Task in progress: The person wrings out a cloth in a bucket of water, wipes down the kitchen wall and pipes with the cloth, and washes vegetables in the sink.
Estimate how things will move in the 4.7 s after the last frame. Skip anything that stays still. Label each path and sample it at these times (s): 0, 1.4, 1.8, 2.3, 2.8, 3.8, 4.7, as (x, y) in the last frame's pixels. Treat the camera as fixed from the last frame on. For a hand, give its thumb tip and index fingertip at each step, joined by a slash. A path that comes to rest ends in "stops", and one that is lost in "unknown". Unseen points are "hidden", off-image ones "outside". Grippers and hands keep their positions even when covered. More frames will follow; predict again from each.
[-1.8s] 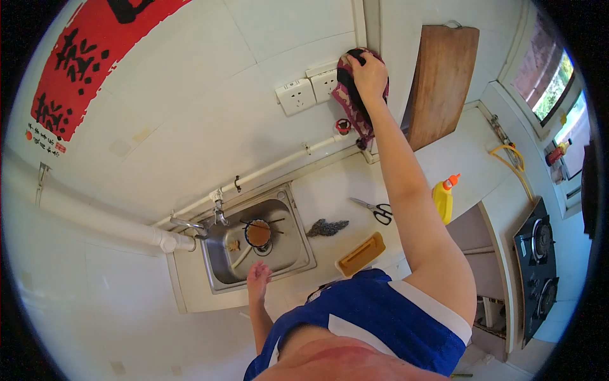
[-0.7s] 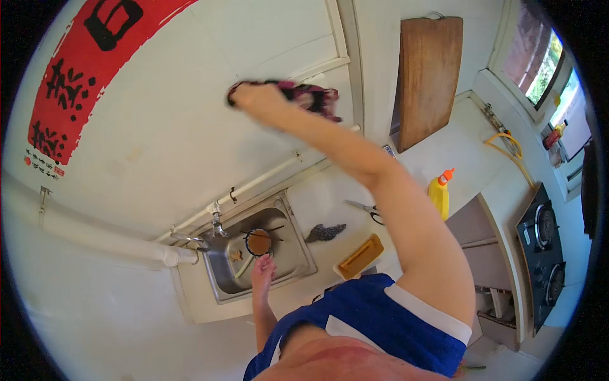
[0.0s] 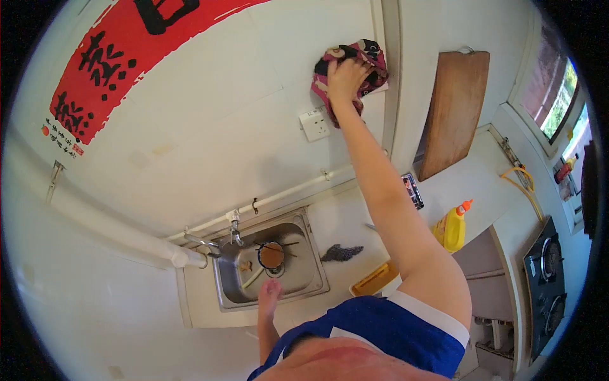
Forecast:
pink and black patterned cloth: (354, 72) (239, 63) (282, 175) (336, 133) (305, 174) (337, 141) (373, 129)
left hand: (279, 284)/(276, 279) (272, 286)/(270, 281) (273, 295)/(270, 290) (277, 292)/(274, 286) (275, 301)/(271, 295) (276, 299)/(272, 294) (289, 287)/(286, 280)
right hand: (334, 56)/(351, 55) (195, 66)/(195, 46) (266, 188)/(258, 183) (310, 124)/(313, 108) (281, 177)/(275, 174) (366, 117)/(370, 113) (373, 117)/(375, 110)

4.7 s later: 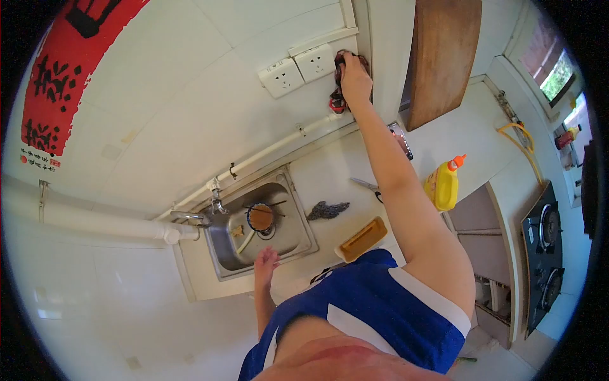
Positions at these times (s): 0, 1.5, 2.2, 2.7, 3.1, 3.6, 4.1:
pink and black patterned cloth: (346, 78) (347, 94) (359, 131) (347, 68) (336, 98) (323, 104) (284, 160)
left hand: (274, 252)/(271, 245) (279, 255)/(275, 248) (281, 250)/(278, 241) (282, 256)/(278, 249) (288, 250)/(285, 241) (291, 258)/(286, 250) (269, 250)/(268, 241)
right hand: (345, 64)/(347, 56) (347, 79)/(353, 65) (372, 103)/(364, 106) (338, 68)/(349, 52) (338, 96)/(330, 90) (315, 114)/(312, 104) (281, 157)/(272, 156)

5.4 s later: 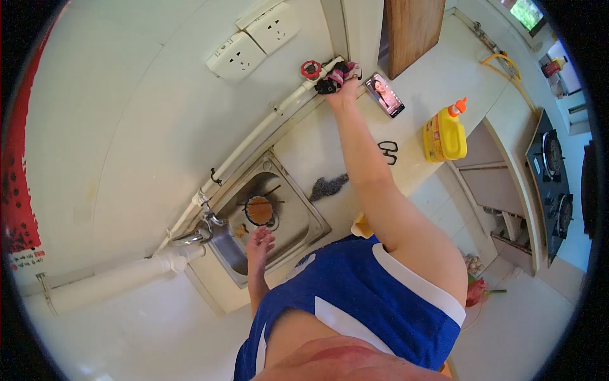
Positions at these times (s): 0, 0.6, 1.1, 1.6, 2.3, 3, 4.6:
pink and black patterned cloth: (338, 76) (329, 69) (287, 113) (330, 67) (314, 89) (302, 113) (333, 92)
left hand: (268, 232)/(265, 224) (273, 228)/(270, 221) (274, 223)/(271, 216) (272, 231)/(268, 223) (272, 231)/(268, 222) (273, 237)/(270, 228) (281, 233)/(277, 225)
right hand: (351, 64)/(343, 63) (331, 57)/(328, 59) (304, 96)/(299, 94) (328, 54)/(328, 53) (323, 62)/(318, 64) (307, 102)/(308, 96) (321, 77)/(320, 82)

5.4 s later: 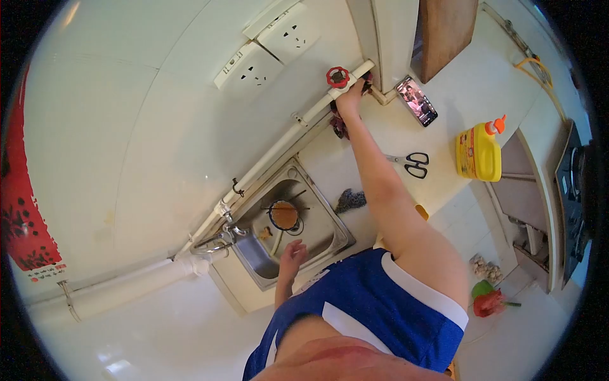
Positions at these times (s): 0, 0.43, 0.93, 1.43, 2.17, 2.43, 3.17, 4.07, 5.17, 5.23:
pink and black patterned cloth: (344, 110) (304, 158) (362, 83) (316, 120) (324, 117) (333, 106) (350, 89) (355, 88) (328, 118) (326, 120)
left hand: (303, 247)/(300, 239) (303, 243)/(301, 234) (302, 252)/(300, 245) (303, 243)/(300, 233) (304, 239)/(301, 231) (301, 246)/(298, 238) (302, 257)/(300, 250) stops
right hand: (335, 83)/(353, 73) (294, 155)/(295, 146) (377, 71)/(364, 60) (333, 93)/(318, 94) (335, 90)/(325, 92) (356, 80)/(338, 77) (369, 69)/(352, 68) (380, 70)/(365, 60) (336, 94)/(324, 96) (336, 97)/(326, 100)

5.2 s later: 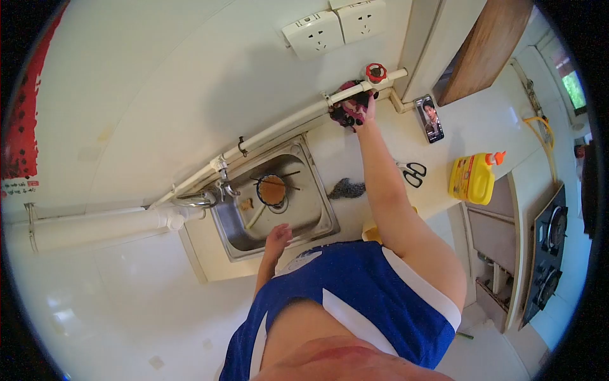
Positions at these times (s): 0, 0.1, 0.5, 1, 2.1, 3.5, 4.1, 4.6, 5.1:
pink and black patterned cloth: (350, 107) (347, 108) (340, 109) (337, 111) (373, 110) (291, 121) (306, 114) (249, 68) (292, 133)
left hand: (290, 230)/(288, 222) (289, 231)/(287, 224) (289, 232)/(287, 225) (290, 236)/(289, 228) (270, 240)/(268, 230) (273, 237)/(272, 231) (273, 237)/(271, 230) (273, 239)/(271, 232) (274, 236)/(272, 227)
right hand: (365, 88)/(353, 86) (363, 90)/(352, 90) (353, 75)/(350, 74) (342, 91)/(342, 90) (401, 91)/(390, 78) (294, 75)/(293, 74) (286, 84)/(286, 82) (214, 1)/(208, 2) (282, 146)/(287, 135)

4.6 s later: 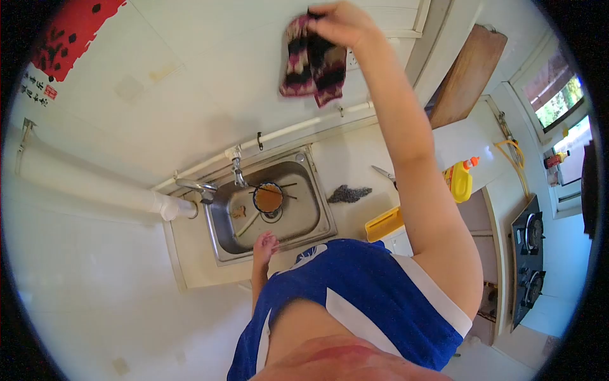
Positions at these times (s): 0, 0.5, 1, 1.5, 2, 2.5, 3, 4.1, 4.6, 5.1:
pink and black patterned cloth: (312, 59) (320, 124) (353, 95) (352, 95) (266, 125) (289, 126) (343, 104) (355, 41) outside (296, 121)
left hand: (273, 235)/(271, 229) (278, 227)/(276, 220) (276, 235)/(274, 229) (279, 231)/(276, 225) (277, 230)/(274, 224) (281, 229)/(278, 223) (279, 235)/(276, 230) (280, 225)/(279, 218) (267, 240)/(264, 236) (262, 247)/(258, 242)
right hand: (309, 7)/(300, 6) (310, 132)/(314, 126) (362, 79)/(369, 81) (345, 90)/(356, 79) (257, 129)/(255, 117) (299, 119)/(306, 110) (347, 100)/(357, 87) (356, 37)/(361, 17) outside (283, 133)/(276, 130)

